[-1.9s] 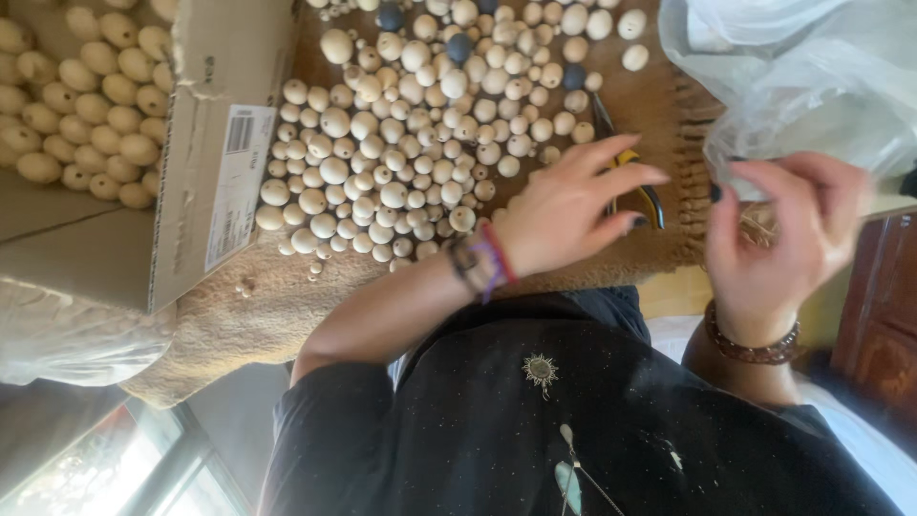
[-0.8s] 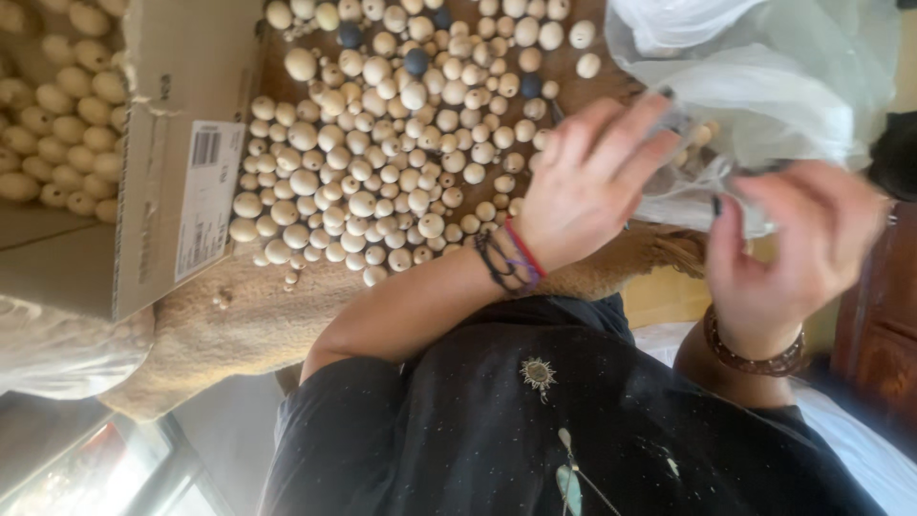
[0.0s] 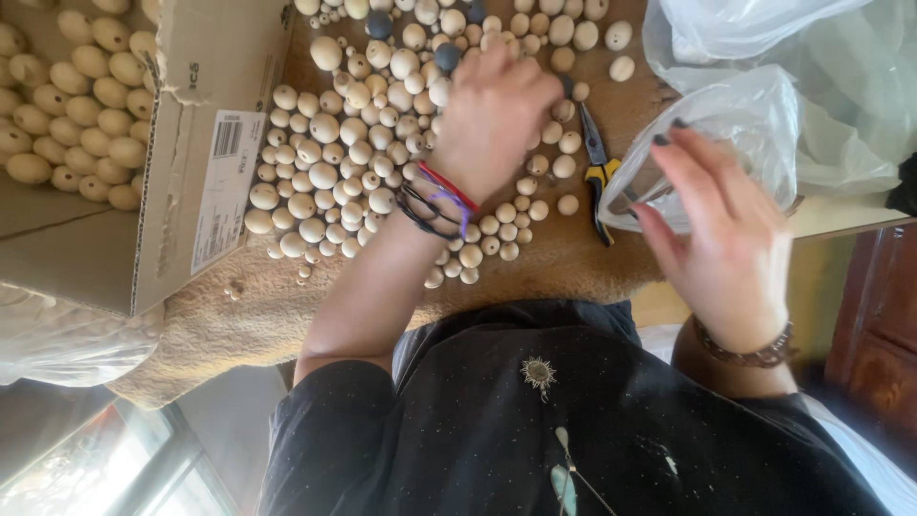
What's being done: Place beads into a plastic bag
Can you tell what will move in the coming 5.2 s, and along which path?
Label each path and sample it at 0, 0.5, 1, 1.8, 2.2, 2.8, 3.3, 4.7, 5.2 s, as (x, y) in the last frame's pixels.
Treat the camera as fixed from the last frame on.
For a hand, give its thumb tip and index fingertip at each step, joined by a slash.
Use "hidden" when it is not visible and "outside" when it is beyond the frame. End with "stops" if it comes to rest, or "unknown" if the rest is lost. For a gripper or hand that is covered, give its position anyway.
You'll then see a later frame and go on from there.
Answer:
large wooden bead: hidden (571, 162) (575, 245) (584, 249) (587, 247) (720, 156) (664, 154) stops
large wooden bead: hidden hidden hidden hidden hidden hidden (526, 141) (595, 186) (575, 188)
left hand: (545, 99)/(551, 99) (572, 167)/(579, 148) (574, 236)/(561, 249) (569, 264)/(569, 234) (571, 254)/(574, 227) (459, 178)/(470, 155) (423, 167)/(442, 151) (442, 181)/(465, 168) (441, 181)/(463, 168)
right hand: (637, 194)/(661, 147) (594, 234)/(589, 227) (558, 254)/(592, 234) (591, 255)/(599, 217) (583, 239)/(592, 218) (689, 184)/(676, 157) (533, 150)/(530, 131) (614, 195)/(595, 168) (566, 198)/(600, 167)

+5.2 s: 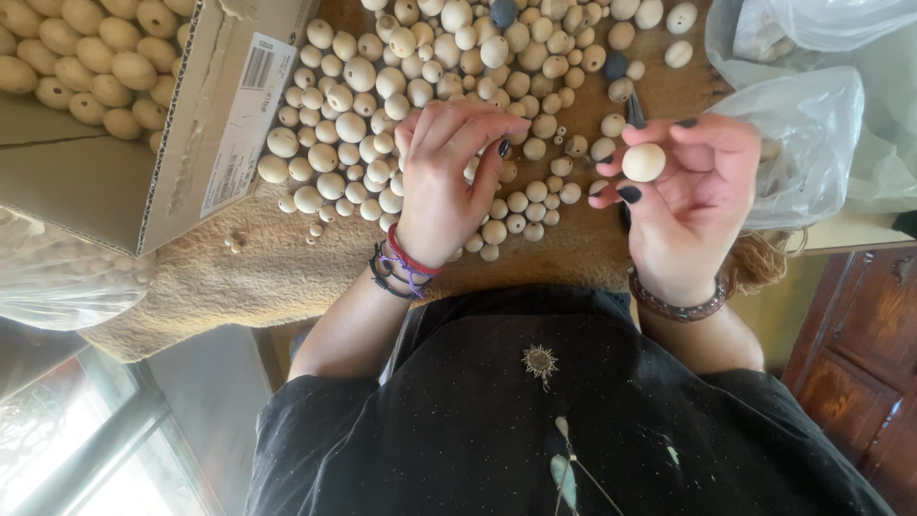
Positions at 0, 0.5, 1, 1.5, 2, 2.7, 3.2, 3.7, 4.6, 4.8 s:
clear plastic bag: (788, 146) (777, 145) (843, 150) (797, 153) stops
large wooden bead: (643, 162) (768, 153) (763, 154) (757, 156) hidden hidden hidden hidden hidden hidden
large wooden bead: hidden hidden hidden hidden hidden (610, 137) (546, 134) hidden hidden hidden
left hand: (490, 141)/(521, 129) (653, 190)/(676, 167) (718, 178)/(794, 108) (620, 74)/(630, 62) (592, 40)/(593, 45) (600, 152)/(620, 117) (531, 143)/(546, 118) (547, 42)/(562, 45) (590, 175)/(593, 133) (587, 178)/(594, 137)
right hand: (629, 173)/(679, 141) (766, 165)/(781, 136) (750, 209)/(875, 132) (765, 167)/(765, 137) (702, 157)/(707, 137) (645, 162)/(650, 146) (643, 154)/(644, 134) (599, 180)/(589, 161) (627, 164)/(629, 164) (626, 168)/(629, 164)

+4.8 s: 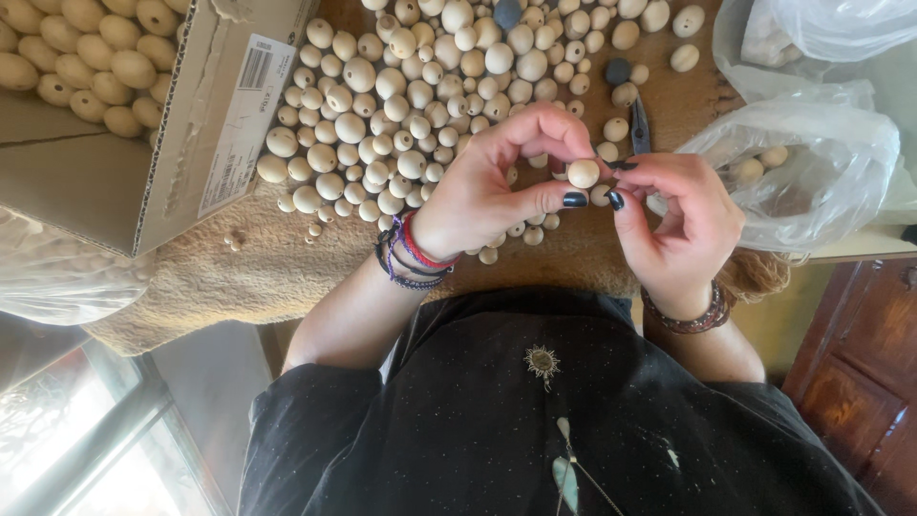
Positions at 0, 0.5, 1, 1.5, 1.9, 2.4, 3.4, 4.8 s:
left hand: (580, 193)/(589, 153) (541, 121)/(548, 98) (563, 52)/(566, 67) (643, 220)/(645, 179) (611, 212)/(643, 173) (618, 206)/(648, 175) (545, 26)/(563, 27) (565, 222)/(587, 183)
right hand: (622, 181)/(626, 177) (741, 173)/(728, 156) (674, 176)/(666, 160) (651, 202)/(680, 191) (667, 199)/(692, 196) (632, 203)/(637, 186) (639, 158)/(622, 153) (588, 218)/(602, 187)

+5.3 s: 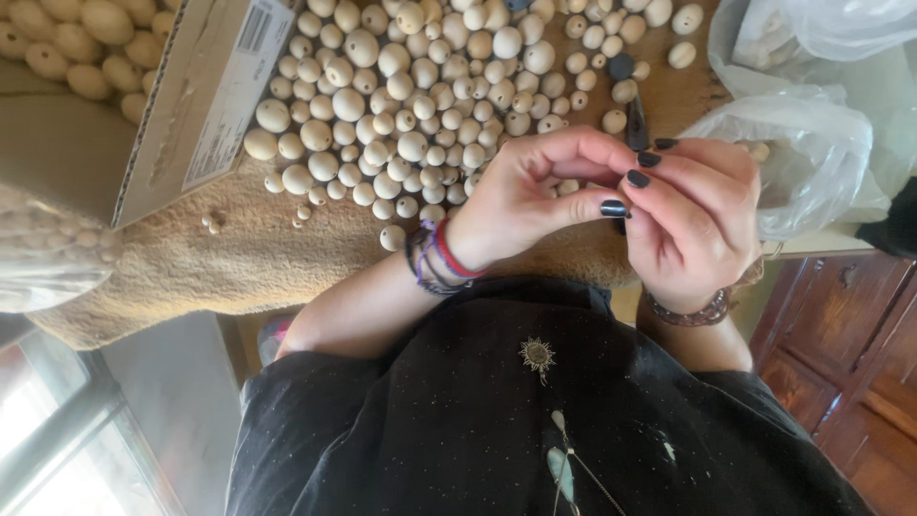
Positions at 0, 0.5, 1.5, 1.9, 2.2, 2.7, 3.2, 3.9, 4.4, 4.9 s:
large wooden bead: (696, 172) (751, 163) hidden hidden hidden hidden hidden hidden hidden hidden
small wooden bead: hidden hidden hidden (595, 91) (582, 166) hidden hidden hidden hidden hidden
small wooden bead: hidden hidden hidden hidden hidden hidden hidden hidden (542, 129) (515, 143)
small wooden bead: hidden hidden hidden hidden hidden hidden hidden hidden (559, 133) (532, 148)
left hand: (612, 210)/(637, 169) (519, 75)/(541, 57) (568, 12)/(573, 17) (596, 74)/(596, 80) (578, 156)/(594, 151) (513, 40)/(518, 41) (508, 22)/(521, 36) (520, 47)/(540, 61) (549, 151)/(547, 123) (516, 162)/(530, 128)
right hand: (639, 197)/(638, 178) (775, 171)/(768, 142) (664, 166)/(651, 156) (639, 140)/(650, 115) (593, 169)/(600, 165) (620, 225)/(603, 203) (612, 96)/(595, 93) (615, 276)/(615, 274) (624, 242)/(628, 241) (616, 96)/(596, 113)

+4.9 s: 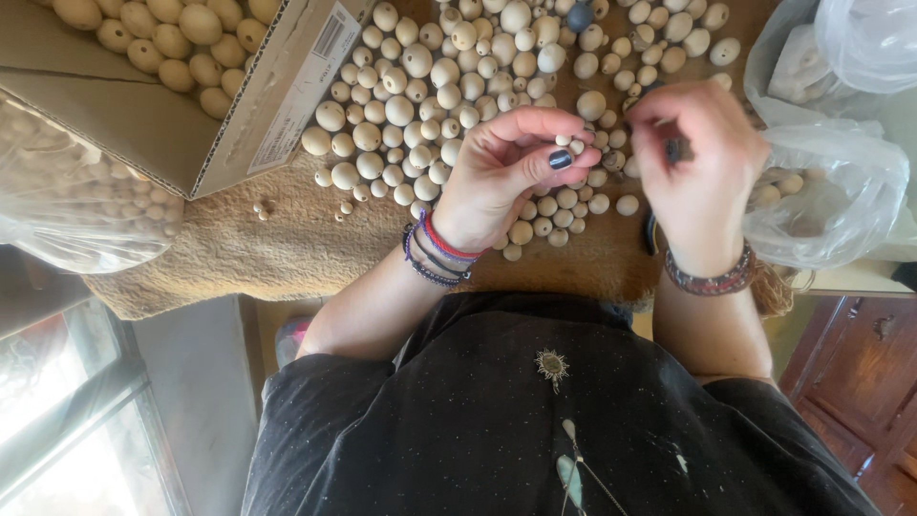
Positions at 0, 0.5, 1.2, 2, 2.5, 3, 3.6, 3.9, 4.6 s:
small wooden bead: (562, 140) (562, 130) (600, 190) (594, 161) (577, 152) (449, 191) hidden hidden hidden
small wooden bead: (577, 146) (571, 139) (615, 194) (677, 177) (659, 186) hidden hidden hidden hidden
left hand: (562, 158)/(577, 127) (556, 146)/(574, 108) (597, 209)/(612, 173) (585, 174)/(618, 148) (565, 159)/(612, 149) (448, 204)/(446, 178) (233, 212)/(221, 186) (333, 174)/(348, 167) (360, 143)/(367, 154)
right hand: (659, 109)/(639, 122) (746, 62)/(734, 11) (613, 198)/(628, 189) (676, 185)/(682, 168) (660, 183)/(658, 170) (500, 196)/(499, 174) (490, 197)/(484, 166) (506, 192)/(505, 161) (529, 200)/(530, 169)

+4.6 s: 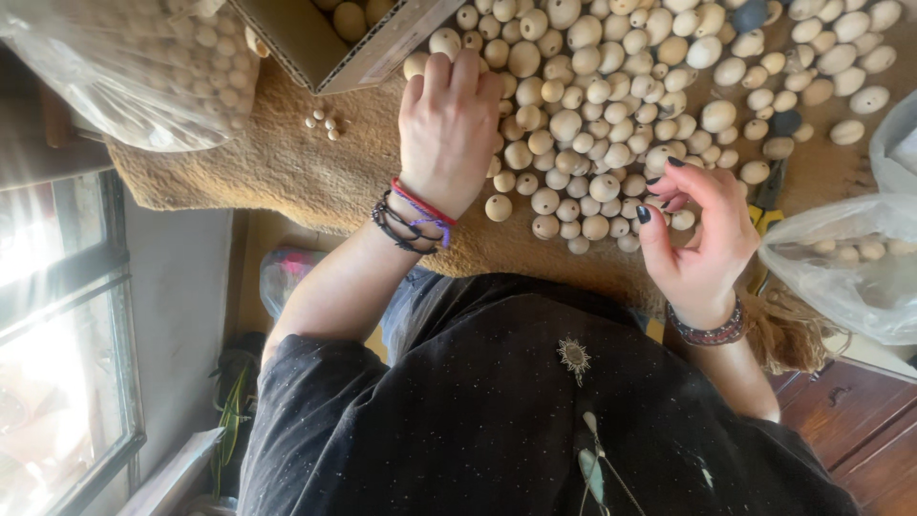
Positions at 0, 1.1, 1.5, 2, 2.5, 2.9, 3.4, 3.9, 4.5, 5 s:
small wooden bead: hidden (675, 207) (680, 170) hidden hidden hidden (633, 158) (631, 157) (628, 165) hidden
small wooden bead: hidden hidden (821, 219) hidden hidden hidden (651, 151) (648, 153) (645, 162) hidden
small wooden bead: hidden hidden hidden hidden (813, 132) (833, 182) hidden hidden hidden hidden
left hand: (478, 86)/(481, 100) (660, 220)/(678, 197) (657, 174)/(687, 165) (679, 124)/(683, 172) (667, 124)/(676, 169) (655, 137)/(666, 177) (639, 118)/(689, 122) (639, 116)/(687, 138) (639, 128)/(682, 151) (656, 108)/(695, 91)
right hand: (654, 201)/(671, 168) (726, 226)/(751, 207) (814, 213)/(822, 200) (778, 69)/(797, 40) (816, 118)/(828, 119) (831, 190)/(836, 165) (786, 40)/(771, 26) (725, 17)/outside (725, 9)/outside (735, 85)/(741, 83)

